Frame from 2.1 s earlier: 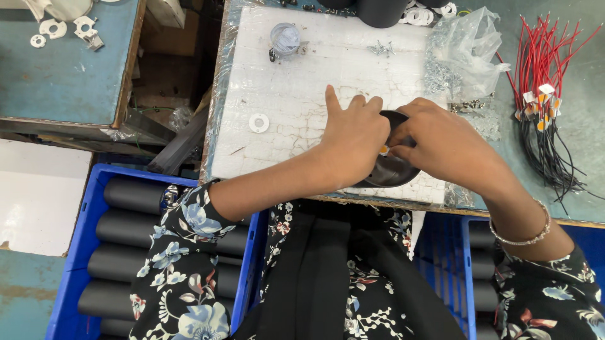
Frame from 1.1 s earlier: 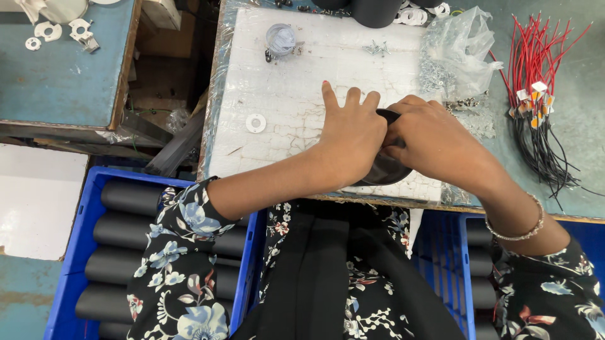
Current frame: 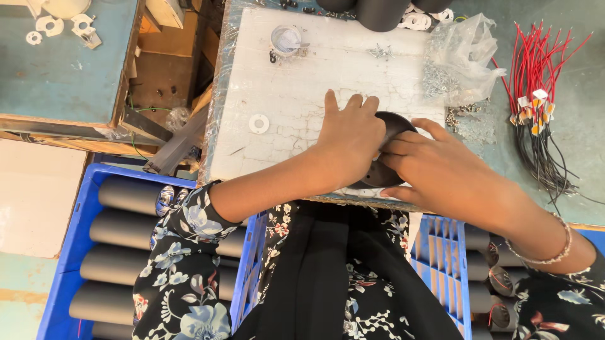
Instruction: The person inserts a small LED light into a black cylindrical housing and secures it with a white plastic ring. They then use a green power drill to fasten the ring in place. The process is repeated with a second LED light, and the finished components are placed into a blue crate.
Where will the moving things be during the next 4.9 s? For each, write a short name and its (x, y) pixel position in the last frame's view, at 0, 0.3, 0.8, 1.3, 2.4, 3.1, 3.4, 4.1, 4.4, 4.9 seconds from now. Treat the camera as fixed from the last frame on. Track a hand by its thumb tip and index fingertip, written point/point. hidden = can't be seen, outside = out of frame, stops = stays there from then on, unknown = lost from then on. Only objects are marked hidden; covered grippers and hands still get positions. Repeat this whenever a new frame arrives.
right hand: (387, 198)/(381, 167) (387, 199)/(381, 166) (381, 199)/(382, 171) (381, 198)/(384, 174) (380, 209)/(383, 170) (374, 211)/(378, 175) (374, 211)/(382, 178) (374, 210)/(385, 177) (374, 216)/(384, 174) (371, 214)/(387, 180)

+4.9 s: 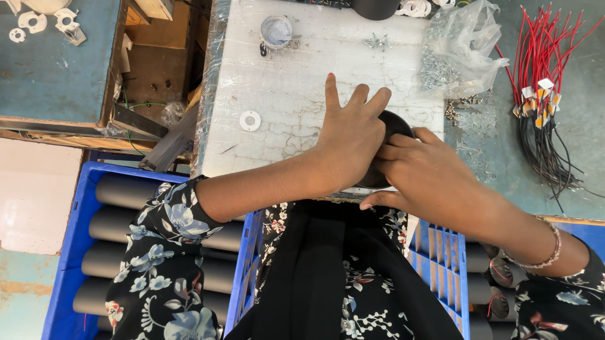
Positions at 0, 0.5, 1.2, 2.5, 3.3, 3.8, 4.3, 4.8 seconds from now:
white plastic ring: hidden hidden hidden hidden hidden hidden outside (405, 98)
left hand: (360, 154)/(358, 142) (361, 153)/(359, 143) (362, 152)/(360, 144) (367, 195)/(349, 120) (368, 194)/(342, 118) (368, 196)/(344, 119) (368, 195)/(345, 117) (364, 195)/(342, 122)
right hand: (364, 210)/(381, 173) (367, 201)/(376, 172) (375, 204)/(380, 173) (382, 201)/(364, 153) (428, 58)/(429, 61) (403, 9)/outside (421, 2)/outside (413, 107)/(416, 86)

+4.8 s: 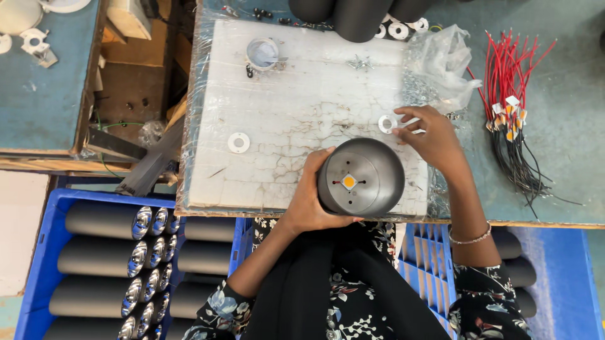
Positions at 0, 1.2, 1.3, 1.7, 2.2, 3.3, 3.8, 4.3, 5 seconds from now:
black cylindrical housing: (361, 178) (363, 186) (362, 187) (370, 185) (360, 190) (363, 195) (363, 198) (366, 196) (364, 181)
white plastic ring: (388, 124) (356, 185) (355, 185) (356, 186) (353, 191) (356, 196) hidden hidden hidden
left hand: (355, 218)/(332, 149) (362, 225)/(340, 156) (363, 225)/(340, 155) (362, 225)/(337, 156) (345, 191)/(343, 182) (343, 185)/(349, 186) (349, 190)/(345, 186) (354, 190)/(352, 183) (352, 178)/(354, 166)
right hand: (395, 132)/(396, 113) (362, 200)/(358, 178) (359, 200)/(356, 177) (373, 221)/(374, 175) (363, 221)/(357, 187) (364, 223)/(356, 185) (366, 224)/(358, 193) (364, 224)/(354, 166) (378, 179)/(357, 142)

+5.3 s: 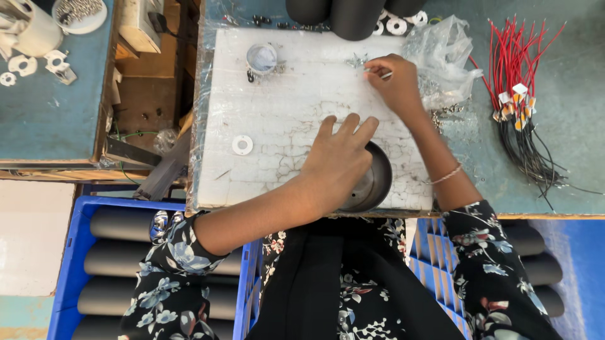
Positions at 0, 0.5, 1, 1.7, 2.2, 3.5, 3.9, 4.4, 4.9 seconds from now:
green power drill: hidden hidden hidden hidden outside (471, 145) (544, 19) hidden hidden
small metal screw: (366, 70) (362, 32) outside outside (356, 17) hidden hidden hidden hidden
right hand: (368, 75)/(368, 67) (378, 52)/(379, 52) outside outside (417, 3)/outside (503, 140)/(484, 126) (484, 46)/(500, 46) (370, 52)/(371, 47) (361, 11)/outside

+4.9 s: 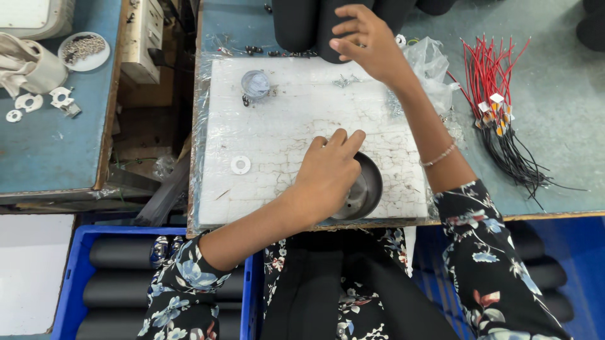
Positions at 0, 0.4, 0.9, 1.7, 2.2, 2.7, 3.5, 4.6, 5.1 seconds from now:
green power drill: hidden hidden hidden hidden outside outside outside outside (436, 17)
small metal screw: hidden hidden (437, 148) (392, 97) outside (360, 29) (306, 1) (348, 30) (361, 100)
right hand: (335, 42)/(342, 13) (326, 34)/(330, 24) (440, 142)/(440, 138) (394, 101)/(394, 96) outside (363, 20)/(361, 18) (305, 7)/(303, 3) (365, 13)/outside unknown

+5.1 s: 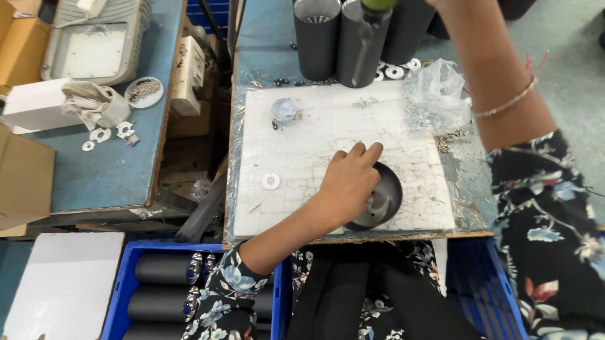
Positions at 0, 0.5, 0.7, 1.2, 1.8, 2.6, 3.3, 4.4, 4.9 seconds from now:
green power drill: (443, 49) (499, 121) (489, 127) (467, 143) (460, 154) (511, 120) (599, 122) outside (576, 110)
small metal screw: (378, 121) (392, 186) (368, 203) hidden hidden hidden hidden hidden hidden
left hand: (362, 201)/(360, 191) (358, 200)/(357, 190) (355, 201)/(355, 189) (355, 200)/(357, 193) (362, 200)/(361, 194) (360, 208)/(363, 190) (421, 156)/(432, 150) (431, 152)/(435, 153) (367, 131)/(373, 127)

